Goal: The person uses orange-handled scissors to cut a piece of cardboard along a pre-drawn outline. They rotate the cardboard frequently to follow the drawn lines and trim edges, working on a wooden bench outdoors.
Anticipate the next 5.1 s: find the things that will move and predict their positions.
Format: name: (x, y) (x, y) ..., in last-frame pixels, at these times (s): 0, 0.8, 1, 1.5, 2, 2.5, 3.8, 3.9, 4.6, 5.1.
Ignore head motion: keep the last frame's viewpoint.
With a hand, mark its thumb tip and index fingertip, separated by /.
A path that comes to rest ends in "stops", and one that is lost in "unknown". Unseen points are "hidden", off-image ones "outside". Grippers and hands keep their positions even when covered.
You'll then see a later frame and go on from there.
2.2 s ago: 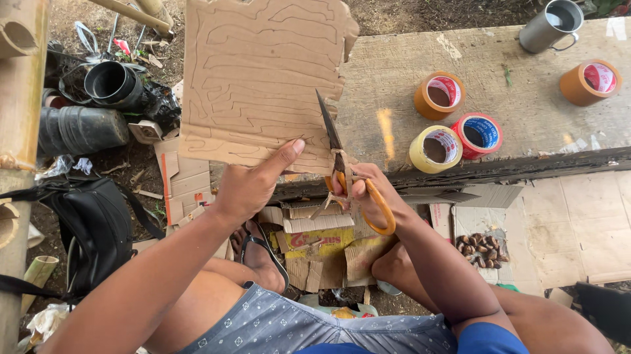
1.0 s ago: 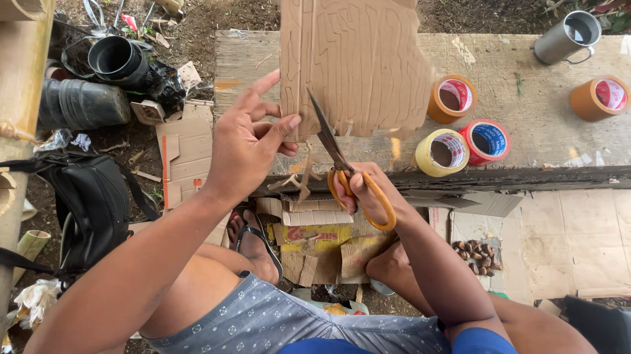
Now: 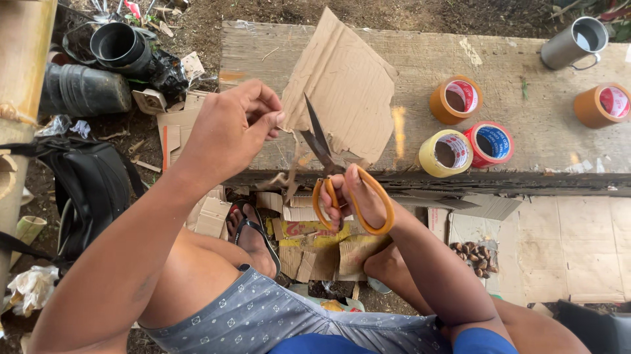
orange-handled scissors: (332, 170) (332, 171) (330, 171) (331, 174) (329, 178) (336, 170) (331, 178) (329, 179) (336, 175) (303, 206)
cardboard piece with drawn outlines: (338, 90) (374, 84) (358, 95) (346, 97) (343, 103) (367, 84) (349, 123) (343, 135) (378, 107) (297, 132)
left hand: (282, 113)/(277, 105) (307, 117)/(310, 121) (298, 117)/(289, 121) (288, 122)/(281, 139) (285, 129)/(279, 145) (297, 121)/(304, 141) (296, 122)/(291, 125) (293, 126)/(288, 127) (307, 130)/(301, 147) (270, 103)/(257, 94)
right hand: (356, 163)/(332, 205) (339, 184)/(327, 196) (352, 175)/(324, 204) (341, 183)/(342, 209) (329, 182)/(346, 210) (363, 184)/(335, 206) (372, 164)/(325, 219) (370, 164)/(327, 226) (364, 202)/(331, 212) (308, 211)/(324, 237)

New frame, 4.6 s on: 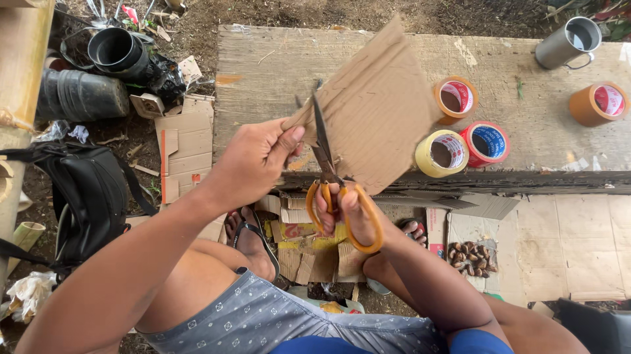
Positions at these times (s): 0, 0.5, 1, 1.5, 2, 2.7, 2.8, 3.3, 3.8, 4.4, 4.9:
orange-handled scissors: (330, 175) (299, 206) (289, 222) (318, 176) (330, 169) (333, 169) (333, 170) (332, 172) (317, 208) (309, 202) (309, 205)
cardboard piece with drawn outlines: (371, 106) (291, 133) (294, 182) (328, 155) (357, 145) (362, 146) (362, 145) (357, 145) (314, 164) (319, 131) (312, 142)
left hand: (300, 130)/(296, 148) (264, 103)/(251, 95) (298, 171)/(307, 151) (296, 106)/(289, 118) (313, 133)/(313, 147) (316, 135)/(318, 152) (315, 136)/(316, 154) (313, 139)/(307, 160) (296, 152)/(293, 147) (278, 136)/(269, 134) (288, 141)/(283, 131)
right hand: (358, 200)/(326, 212) (303, 211)/(320, 236) (289, 223)/(322, 245) (332, 180)/(327, 208) (347, 196)/(325, 195) (359, 194)/(330, 199) (354, 193)/(333, 200) (343, 191)/(339, 201) (313, 220)/(337, 226) (320, 207)/(333, 226) (314, 216)/(334, 223)

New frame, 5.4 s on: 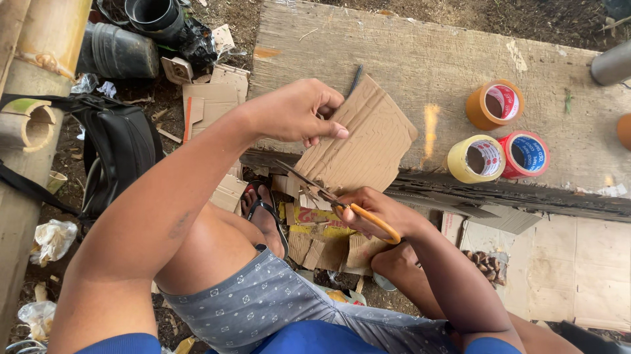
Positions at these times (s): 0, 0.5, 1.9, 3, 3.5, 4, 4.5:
orange-handled scissors: (333, 200) (348, 180) (359, 170) (358, 176) (358, 179) (367, 203) (375, 197)
cardboard piece with drawn outlines: (361, 138) (365, 60) (379, 56) (375, 71) (375, 72) (364, 102) (367, 83)
left hand: (350, 137)/(333, 132) (312, 72)/(310, 77) (324, 85)/(324, 84) (333, 72)/(337, 72) (325, 70)/(334, 64) (317, 107)/(330, 96) (315, 96)/(321, 80)
right hand: (344, 213)/(359, 223) (358, 191)/(365, 212) (374, 192)/(359, 199) (362, 204)/(362, 206) (357, 203)/(371, 207) (389, 240)/(377, 229) (390, 212)/(375, 231)

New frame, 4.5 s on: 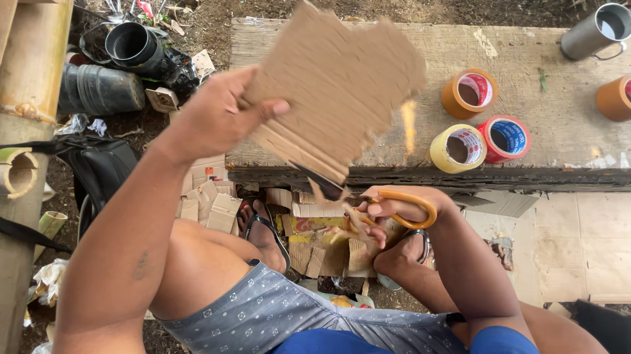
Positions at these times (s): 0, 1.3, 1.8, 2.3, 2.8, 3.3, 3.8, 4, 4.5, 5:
orange-handled scissors: (359, 200) (344, 199) (345, 202) (365, 168) (368, 179) (366, 175) (384, 155) (387, 152) (373, 174) (373, 169)
cardboard piece with drawn outlines: (333, 90) (339, 100) (340, 112) (329, 59) (317, 80) (314, 76) (315, 64) (321, 64) (306, 151) (312, 161)
left hand: (284, 109)/(290, 93) (294, 112)/(305, 100) (298, 109)/(306, 115) (282, 79)/(286, 68) (300, 148)/(311, 133) (304, 147)/(308, 123) (329, 139)/(338, 125) (341, 137)/(348, 143) (333, 142)/(306, 47) (314, 141)/(297, 106)
right hand: (373, 213)/(364, 233) (365, 218)/(333, 205) (362, 221)/(348, 197) (394, 189)/(362, 200) (397, 206)/(366, 204) (399, 198)/(367, 204) (414, 187)/(369, 185) (415, 185)/(373, 184) (403, 194)/(377, 203) (396, 188)/(368, 200)

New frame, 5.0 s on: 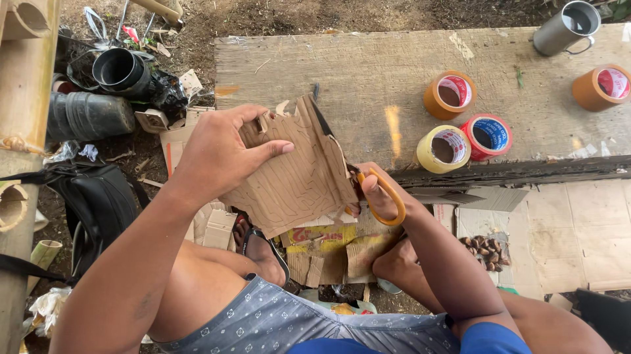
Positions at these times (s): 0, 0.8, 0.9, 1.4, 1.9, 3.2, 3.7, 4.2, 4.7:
orange-handled scissors: (352, 171) (337, 178) (333, 178) (326, 182) (334, 180) (406, 134) (385, 143) (384, 141) (342, 165)
cardboard piece with drawn outlines: (291, 169) (271, 175) (269, 176) (264, 191) (272, 186) (344, 120) (312, 86) (309, 92) (269, 68)
left hand: (290, 150)/(271, 117) (288, 133)/(267, 120) (285, 133)/(275, 130) (289, 144)/(271, 148) (289, 141)/(271, 145) (335, 197)/(317, 204) (305, 146)/(311, 134) (304, 150)/(305, 138) (224, 83)/(220, 74)
right hand: (374, 188)/(352, 202) (348, 197)/(346, 202) (346, 198)/(338, 204) (331, 199)/(327, 197) (338, 195)/(335, 201) (417, 168)/(369, 135) (406, 179)/(352, 168) (408, 178)/(353, 167) (363, 185)/(343, 195)

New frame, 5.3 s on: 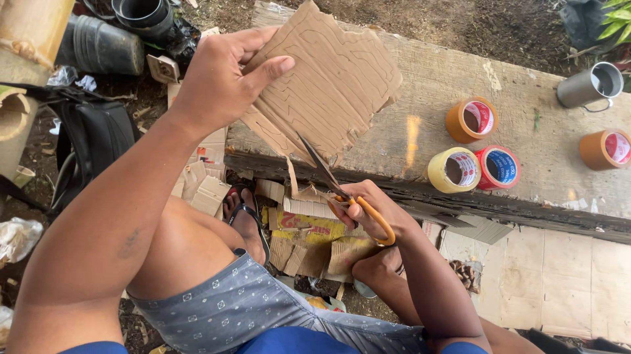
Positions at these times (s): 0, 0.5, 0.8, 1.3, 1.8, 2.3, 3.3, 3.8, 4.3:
orange-handled scissors: (338, 191) (365, 165) (380, 163) (403, 163) (376, 169) (352, 183) (385, 170) (332, 204) (321, 195)
cardboard piece with drawn outlines: (320, 87) (325, 55) (336, 68) (356, 79) (325, 67) (312, 98) (341, 81) (321, 135) (317, 115)
left hand: (291, 63)/(292, 30) (298, 61)/(277, 30) (323, 119)/(327, 93) (345, 141)/(346, 125) (305, 119)/(309, 93) (284, 137)/(291, 112) (320, 130)/(322, 114) (309, 112)/(309, 87) (302, 86)/(298, 62)
right hand: (353, 211)/(351, 217) (392, 190)/(355, 200) (412, 192)/(358, 192) (423, 197)/(372, 190) (393, 205)/(362, 194) (370, 215)/(358, 202) (408, 205)/(377, 202) (335, 221)/(355, 221) (350, 204)/(331, 223)

